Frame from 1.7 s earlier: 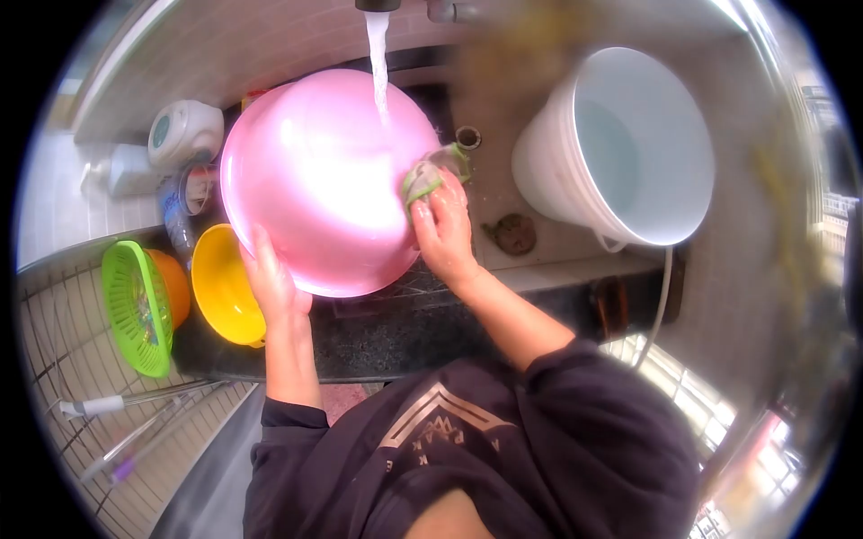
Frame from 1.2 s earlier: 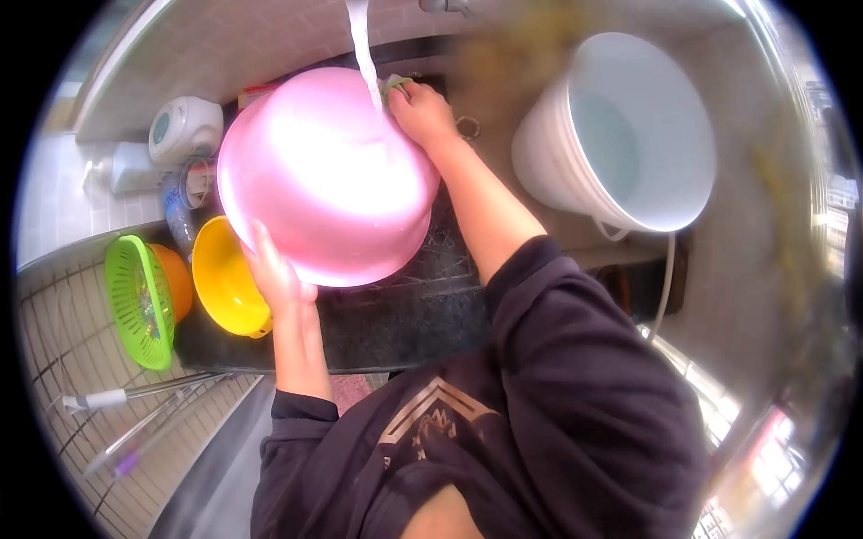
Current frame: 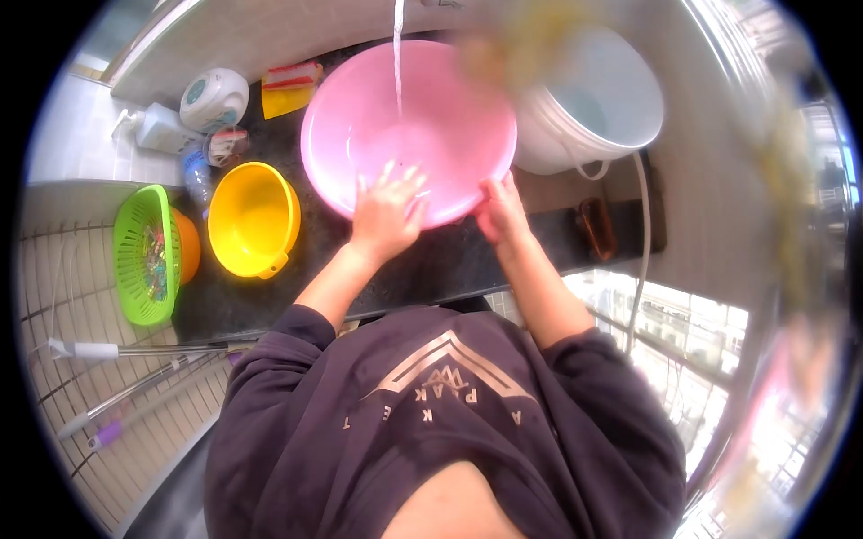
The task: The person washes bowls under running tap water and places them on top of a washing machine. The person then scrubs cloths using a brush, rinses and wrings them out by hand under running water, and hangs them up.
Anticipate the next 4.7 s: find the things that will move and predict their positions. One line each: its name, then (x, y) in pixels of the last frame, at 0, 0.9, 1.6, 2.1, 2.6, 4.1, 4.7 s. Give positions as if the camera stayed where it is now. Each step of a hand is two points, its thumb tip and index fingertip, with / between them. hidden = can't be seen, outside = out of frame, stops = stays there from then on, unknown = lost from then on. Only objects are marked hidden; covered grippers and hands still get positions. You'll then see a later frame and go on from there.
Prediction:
large pink plastic basin: (409, 132) (411, 190) (565, 438) (560, 494) (557, 494) hidden hidden
small yellow plastic bowl: (254, 220) (254, 220) (266, 185) (592, 515) (574, 516) hidden hidden
beige cloth with green trim: hidden hidden (470, 249) (470, 249) (470, 249) (433, 189) (399, 111)
left hand: (423, 203)/(423, 178) (431, 179)/(445, 160) (306, 180)/(310, 171) (574, 475)/(569, 465) (577, 490)/(564, 485) (359, 215)/(363, 208) (406, 91)/(407, 82)
right hand: (480, 181)/(485, 157) (473, 289)/(474, 274) (528, 493)/(538, 484) (535, 521)/(534, 514) (544, 521)/(542, 513) (433, 172)/(435, 160) (464, 131)/(452, 130)

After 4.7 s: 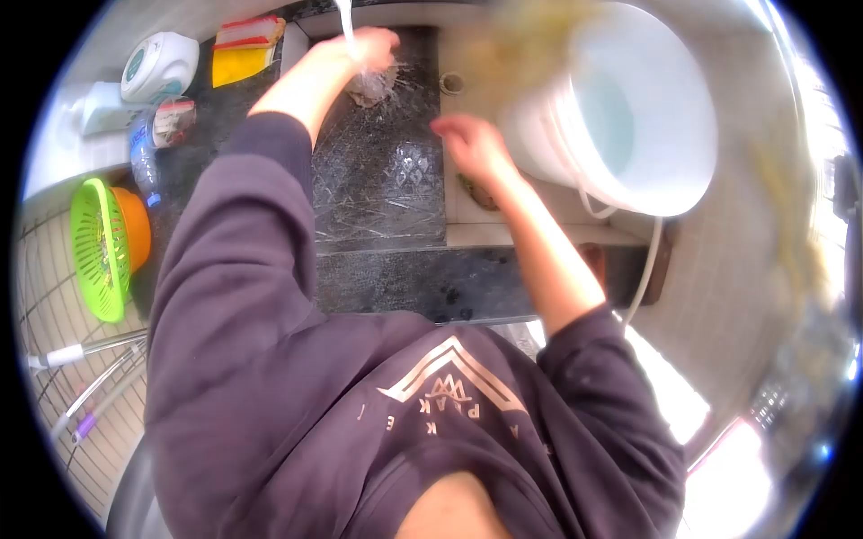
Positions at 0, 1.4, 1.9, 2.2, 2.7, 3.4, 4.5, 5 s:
beige cloth with green trim: (374, 84) (353, 127) (336, 113) (335, 98) (371, 128) (367, 124) (366, 148) (354, 136)
brown scrub brush with white bristles: (593, 265) (593, 265) (593, 265) (593, 265) (593, 265) (515, 217) (351, 92) (324, 144)
left hand: (387, 58)/(393, 44) (349, 90)/(349, 77) (324, 137)/(322, 123) (312, 99)/(311, 79) (331, 195)/(337, 184) (389, 163)/(387, 152) (375, 225)/(381, 203) (353, 238)/(358, 218)
right hand: (449, 131)/(434, 124) (368, 101)/(358, 82) (341, 73)/(340, 70) (352, 40)/(351, 37) (413, 196)/(410, 193) (512, 240)/(517, 191) (347, 107)/(332, 89) (323, 151)/(304, 134)

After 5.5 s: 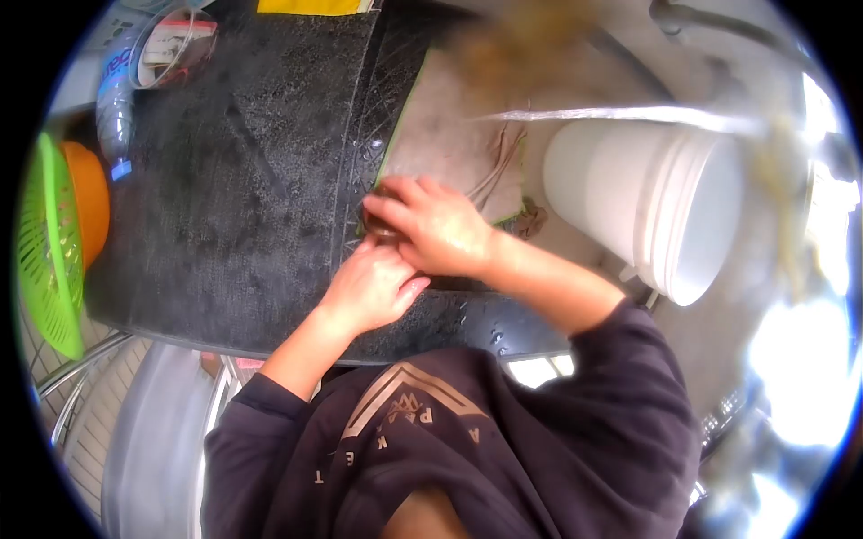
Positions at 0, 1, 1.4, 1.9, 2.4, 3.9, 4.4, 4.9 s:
beige cloth with green trim: (452, 141) (449, 155) (441, 141) (438, 143) (432, 142) (436, 160) (446, 183) (527, 130)
brown scrub brush with white bristles: (384, 221) (464, 84) (438, 217) (415, 221) (412, 182) (495, 111) (605, 174) (606, 229)
left hand: (424, 282)/(425, 260) (465, 255)/(475, 223) (447, 283)/(450, 253) (442, 292)/(447, 264) (413, 290)/(416, 267) (445, 221)/(449, 201) (434, 88)/(439, 80) (451, 140)/(453, 128)
right hand: (406, 233)/(372, 204) (439, 82)/(449, 52) (442, 224)/(414, 188) (425, 218)/(391, 190) (418, 197)/(391, 169) (475, 91)/(486, 66) (578, 191)/(592, 131) (589, 241)/(596, 179)

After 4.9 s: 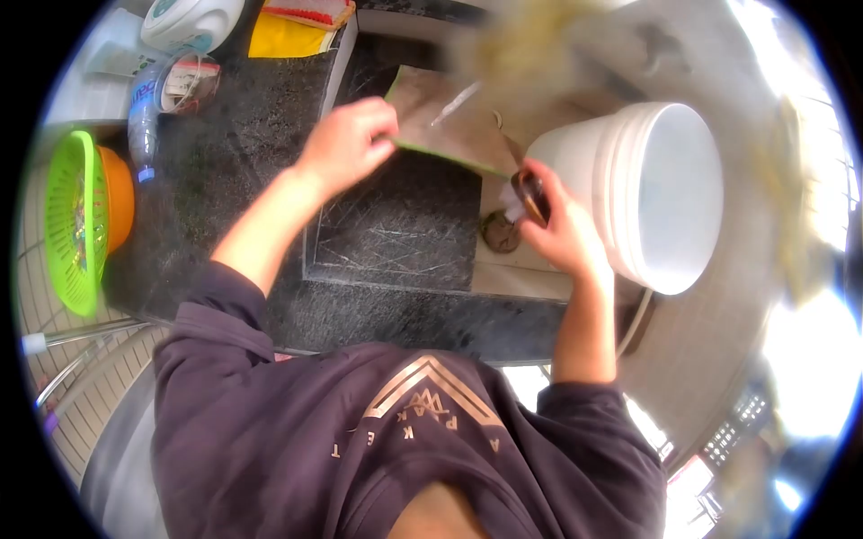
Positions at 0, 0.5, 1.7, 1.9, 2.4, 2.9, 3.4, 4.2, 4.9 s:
beige cloth with green trim: (448, 124) (425, 142) (406, 160) (406, 161) (400, 142) (397, 144) (389, 162) (374, 166) (385, 154)
brown scrub brush with white bristles: (527, 197) (381, 195) (405, 86) (408, 97) (341, 185) (324, 207) (407, 106) (383, 89) (438, 107)
left hand: (387, 142)/(386, 132) (385, 265)/(395, 233) (367, 260)/(371, 242) (375, 249)/(377, 232) (373, 269)/(379, 237) (360, 273)/(365, 246) (398, 237)/(404, 217) (380, 269)/(393, 250) (429, 185)/(429, 167)
right hand: (529, 221)/(529, 161) (394, 207)/(377, 172) (402, 89)/(404, 64) (405, 102)/(404, 71) (351, 196)/(341, 169) (335, 211)/(327, 189) (398, 112)/(408, 85) (381, 104)/(376, 81) (421, 105)/(439, 92)

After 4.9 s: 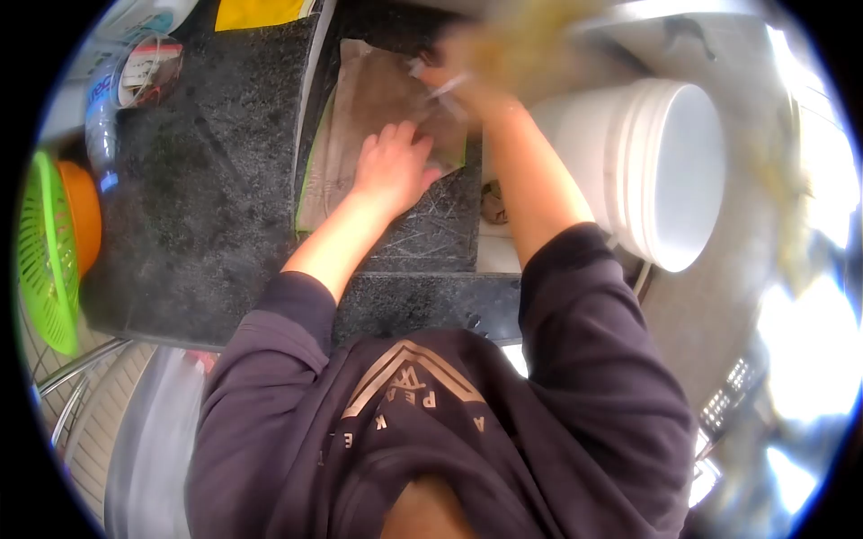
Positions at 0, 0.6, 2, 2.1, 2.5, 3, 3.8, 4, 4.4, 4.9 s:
beige cloth with green trim: (378, 128) (363, 122) (362, 134) (362, 133) (364, 130) (368, 123) (469, 97) (441, 71) (231, 177) (152, 204)
beige cloth with green trim: (494, 202) (494, 202) (494, 202) (494, 202) (494, 202) (494, 202) (494, 202) (495, 205) (500, 206) (452, 101)
brown scrub brush with white bristles: (437, 74) (448, 123) (408, 52) (411, 47) (413, 44) (417, 123) (586, 300) stops
left hand: (429, 160)/(428, 141) (396, 150)/(390, 141) (373, 246)/(390, 236) (373, 248)/(389, 238) (373, 244)/(388, 234) (380, 179)/(399, 168) (525, 66)/(536, 58) outside unknown
right hand: (415, 73)/(432, 58) (443, 95)/(428, 100) (393, 61)/(391, 35) (398, 56)/(397, 30) (401, 41)/(404, 20) (413, 138)/(414, 89) (543, 234)/(544, 215) (498, 196)/(493, 185) (505, 192)/(496, 179) (472, 69)/(453, 54)

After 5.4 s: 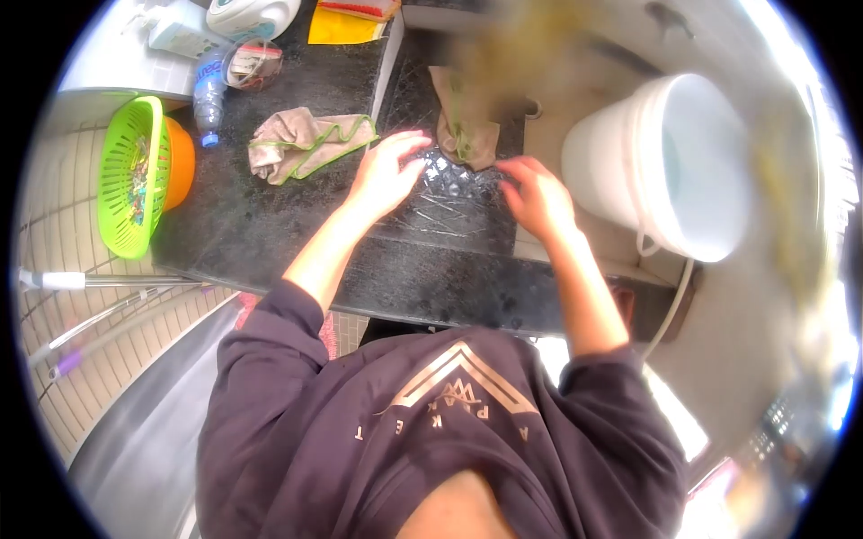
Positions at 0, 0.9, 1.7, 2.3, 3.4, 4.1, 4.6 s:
beige cloth with green trim: (465, 121) (486, 115) (454, 30) (453, 126) (465, 109) (476, 113) (458, 132)
brown scrub brush with white bristles: (620, 302) (497, 216) (526, 108) (526, 108) (560, 151) (525, 141) (447, 90)
left hand: (420, 161)/(426, 141) (477, 111)/(480, 103) outside (427, 168)/(418, 152) (435, 162)/(444, 152) (451, 175)/(466, 169) (440, 217)/(452, 201)
right hand: (506, 185)/(502, 167) (492, 231)/(485, 182) (495, 89)/(499, 57) (480, 116)/(472, 100) (545, 135)/(548, 111) (498, 126)/(515, 103) (444, 106)/(444, 87)

